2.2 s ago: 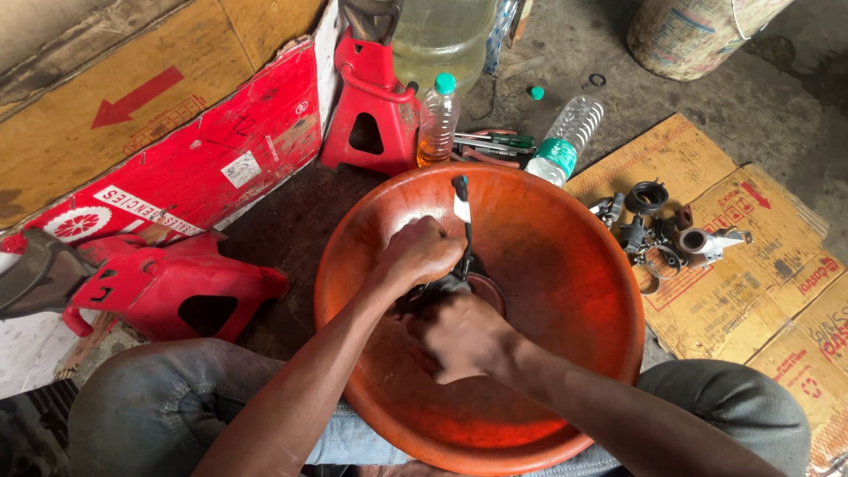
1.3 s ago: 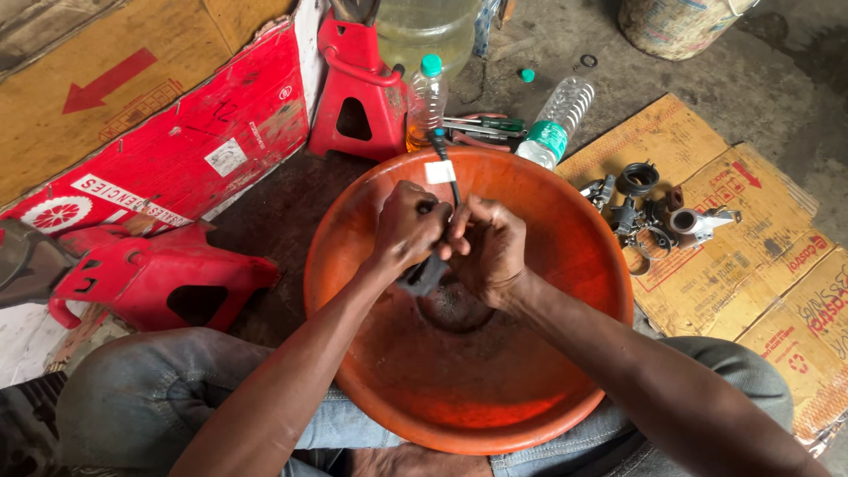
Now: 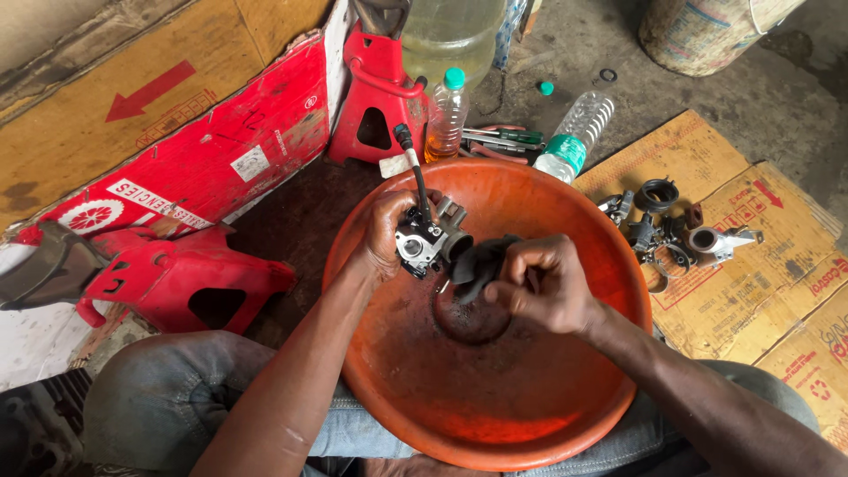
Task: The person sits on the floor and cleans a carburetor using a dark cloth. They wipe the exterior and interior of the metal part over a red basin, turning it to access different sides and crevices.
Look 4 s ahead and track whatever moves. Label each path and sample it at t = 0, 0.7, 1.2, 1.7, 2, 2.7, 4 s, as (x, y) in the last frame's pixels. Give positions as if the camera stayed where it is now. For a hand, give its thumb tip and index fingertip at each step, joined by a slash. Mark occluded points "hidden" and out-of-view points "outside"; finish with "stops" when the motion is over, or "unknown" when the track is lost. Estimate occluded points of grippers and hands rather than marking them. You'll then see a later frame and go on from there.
metal carburetor with black hose: (429, 238) (439, 237) (431, 236) (427, 236) (438, 247) (434, 247) (454, 240)
dark cloth: (480, 265) (478, 252) (487, 232) (507, 228) (485, 233) (476, 217) (488, 236)
left hand: (415, 197)/(434, 209) (424, 198)/(439, 200) (416, 188)/(436, 199) (407, 172)/(419, 192) (429, 189)/(451, 203) (438, 197)/(446, 214) (435, 195)/(443, 204)
right hand: (491, 298)/(531, 296) (490, 255)/(496, 268) (475, 303)/(466, 286) (527, 240)/(555, 210) (479, 245)/(485, 222) (480, 248)/(470, 224) (488, 246)/(484, 225)

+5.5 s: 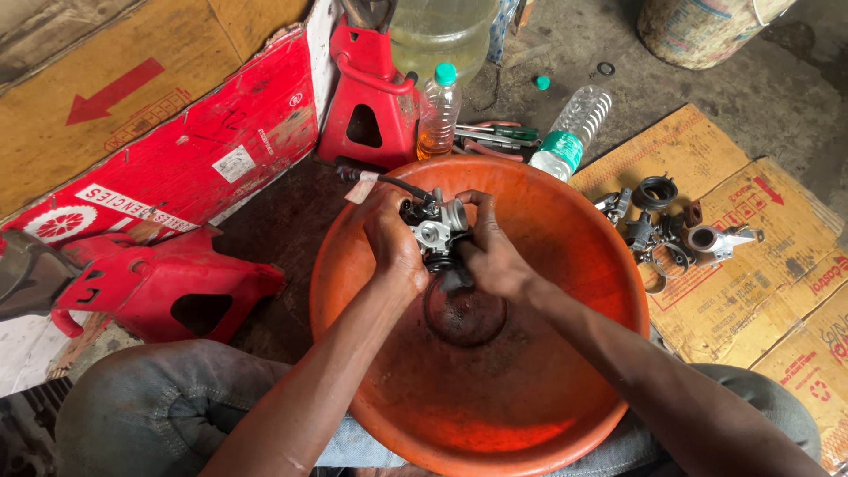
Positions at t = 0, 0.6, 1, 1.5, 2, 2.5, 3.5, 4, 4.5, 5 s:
metal carburetor with black hose: (436, 231) (436, 225) (436, 227) (437, 225) (442, 226) (439, 229) (437, 226) (442, 191) (415, 204) (422, 210)
dark cloth: (458, 269) (457, 265) (480, 242) (477, 243) (476, 254) (476, 256) (488, 257) (482, 235) (451, 253) (459, 286)
left hand: (406, 194)/(413, 202) (409, 189)/(419, 198) (406, 189)/(416, 194) (405, 196)/(431, 201) (407, 201)/(430, 192) (401, 193)/(423, 194) (396, 187)/(435, 193) (417, 172)/(435, 168) (370, 174)/(408, 175) (384, 178)/(419, 174)
right hand: (461, 247)/(460, 198) (477, 252)/(475, 194) (487, 234)/(465, 211) (480, 238)/(456, 218) (468, 246)/(451, 220) (465, 240)/(453, 227) (488, 239)/(466, 214) (485, 224)/(477, 190) (465, 260)/(468, 231) (454, 291)/(452, 263)

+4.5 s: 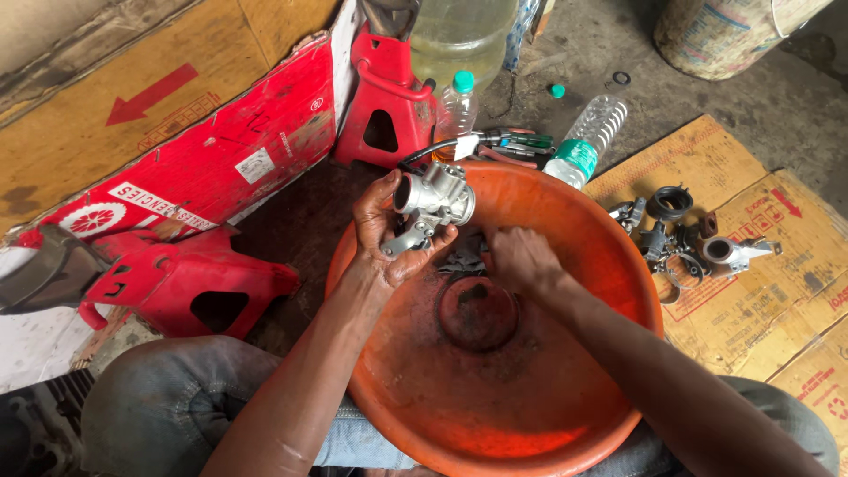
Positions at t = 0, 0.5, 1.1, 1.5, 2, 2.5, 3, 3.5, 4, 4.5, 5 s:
metal carburetor with black hose: (433, 203) (441, 209) (452, 246) (450, 239) (453, 232) (472, 263) (442, 225) (449, 232) (453, 229) (440, 222) (446, 225)
dark cloth: (465, 253) (472, 286) (471, 232) (486, 232) (484, 236) (495, 213) (491, 236) (490, 238) (494, 234) (477, 226) (493, 234)
left hand: (391, 171)/(427, 174) (404, 176)/(439, 173) (452, 208)/(467, 204) (439, 193)/(462, 192) (449, 193)/(473, 199) (485, 226)/(487, 230) (422, 188)/(451, 191) (424, 203)/(454, 204) (430, 195)/(461, 197) (416, 186)/(445, 189) (423, 192)/(456, 199)
right hand: (479, 261)/(482, 231) (467, 291)/(466, 263) (466, 238)/(459, 219) (480, 235)/(475, 211) (481, 232)/(481, 209) (492, 216)/(490, 197) (504, 241)/(490, 224) (481, 239)/(481, 226) (489, 234)/(481, 220) (487, 247)/(474, 227) (487, 243)/(479, 220)

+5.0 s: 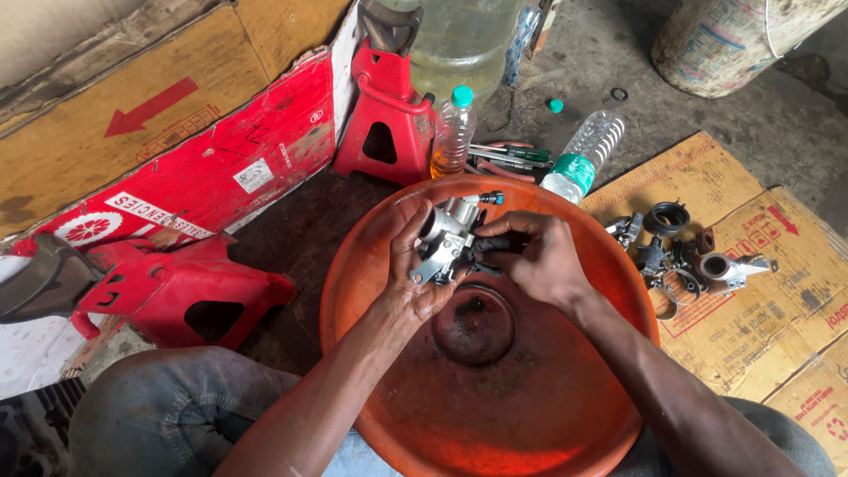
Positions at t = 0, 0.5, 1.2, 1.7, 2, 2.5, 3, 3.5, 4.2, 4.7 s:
metal carburetor with black hose: (447, 238) (452, 242) (474, 250) (474, 248) (473, 249) (479, 251) (474, 253) (480, 257) (467, 241) (473, 242)
dark cloth: (493, 248) (504, 239) (516, 239) (514, 247) (517, 237) (509, 221) (518, 239) (524, 227) (530, 240) (529, 239)
left hand: (424, 206)/(457, 212) (427, 210)/(452, 215) (500, 287)/(473, 240) (509, 285)/(474, 234) (508, 287)/(468, 239) (507, 286)/(467, 239) (507, 287)/(467, 239) (494, 305)/(496, 228) (482, 286)/(477, 213) (485, 280)/(478, 200)
right hand: (487, 257)/(480, 234) (524, 256)/(494, 226) (497, 249)/(493, 237) (508, 257)/(501, 243) (503, 244)/(497, 230) (506, 226)/(500, 219) (503, 241)/(499, 229) (508, 236)/(504, 219) (513, 242)/(507, 230) (522, 230)/(518, 227)

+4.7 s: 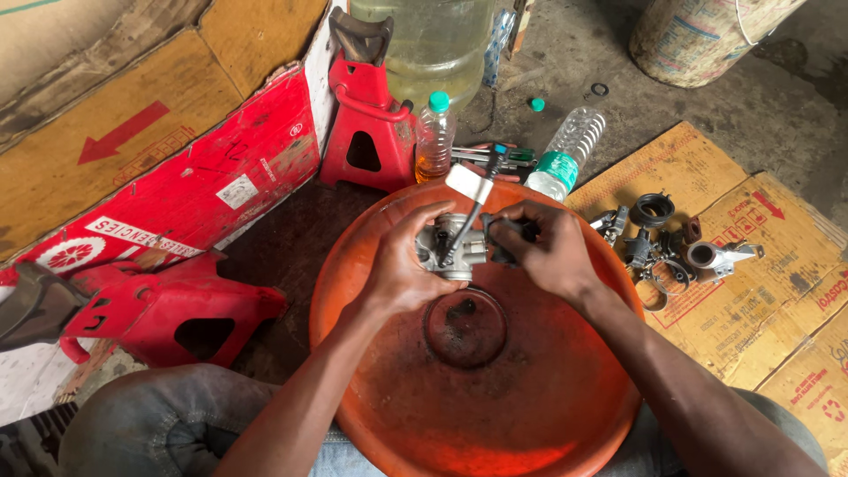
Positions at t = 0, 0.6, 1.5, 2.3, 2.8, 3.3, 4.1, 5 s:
metal carburetor with black hose: (452, 245) (468, 261) (411, 246) (420, 252) (404, 241) (406, 250) (453, 284) (423, 271)
dark cloth: (507, 238) (477, 234) (493, 256) (485, 257) (478, 241) (468, 254) (477, 301) (438, 294)
left hand: (466, 282)/(454, 203) (448, 251)/(437, 209) (388, 210)/(416, 199) (387, 223)/(428, 213) (372, 206)/(405, 200) (386, 213)/(422, 214) (441, 225)/(468, 248) (431, 233)/(433, 257)
right hand: (500, 230)/(497, 227) (479, 231)/(476, 225) (502, 248)/(505, 237) (492, 234)/(487, 227) (522, 236)/(512, 209) (530, 241)/(520, 231) (469, 260)/(444, 227) (500, 208)/(505, 201)

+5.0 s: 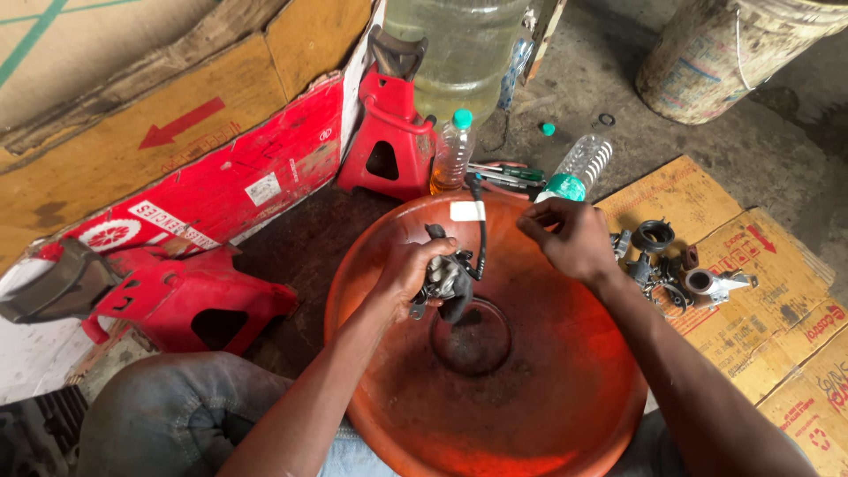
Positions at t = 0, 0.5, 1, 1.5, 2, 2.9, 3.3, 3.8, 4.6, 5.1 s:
metal carburetor with black hose: (444, 277) (447, 258) (448, 256) (443, 255) (445, 261) (444, 266) (448, 270) stops
dark cloth: (457, 299) (471, 278) (472, 275) (467, 272) (469, 280) (467, 293) (478, 285) (500, 292) (480, 290) (479, 287)
green-handled screwdriver: (511, 171) (532, 146) (551, 123) (569, 101) (774, 154) hidden hidden hidden hidden hidden
left hand: (455, 240)/(455, 264) (445, 209)/(458, 230) (447, 210)/(463, 238) (440, 209)/(448, 211) (443, 214)/(461, 233) (442, 226)/(463, 230) (448, 229)/(462, 240) (439, 231)/(456, 236) (447, 234)/(463, 237) (448, 244)/(471, 243)
right hand: (522, 221)/(527, 215) (492, 180)/(492, 161) (497, 177)/(499, 167) (572, 137)/(560, 123) (706, 205)/(691, 175) (478, 274)/(471, 258) (483, 303)/(474, 276) (489, 301)/(483, 273) (476, 292)/(466, 266) (486, 295)/(479, 269)

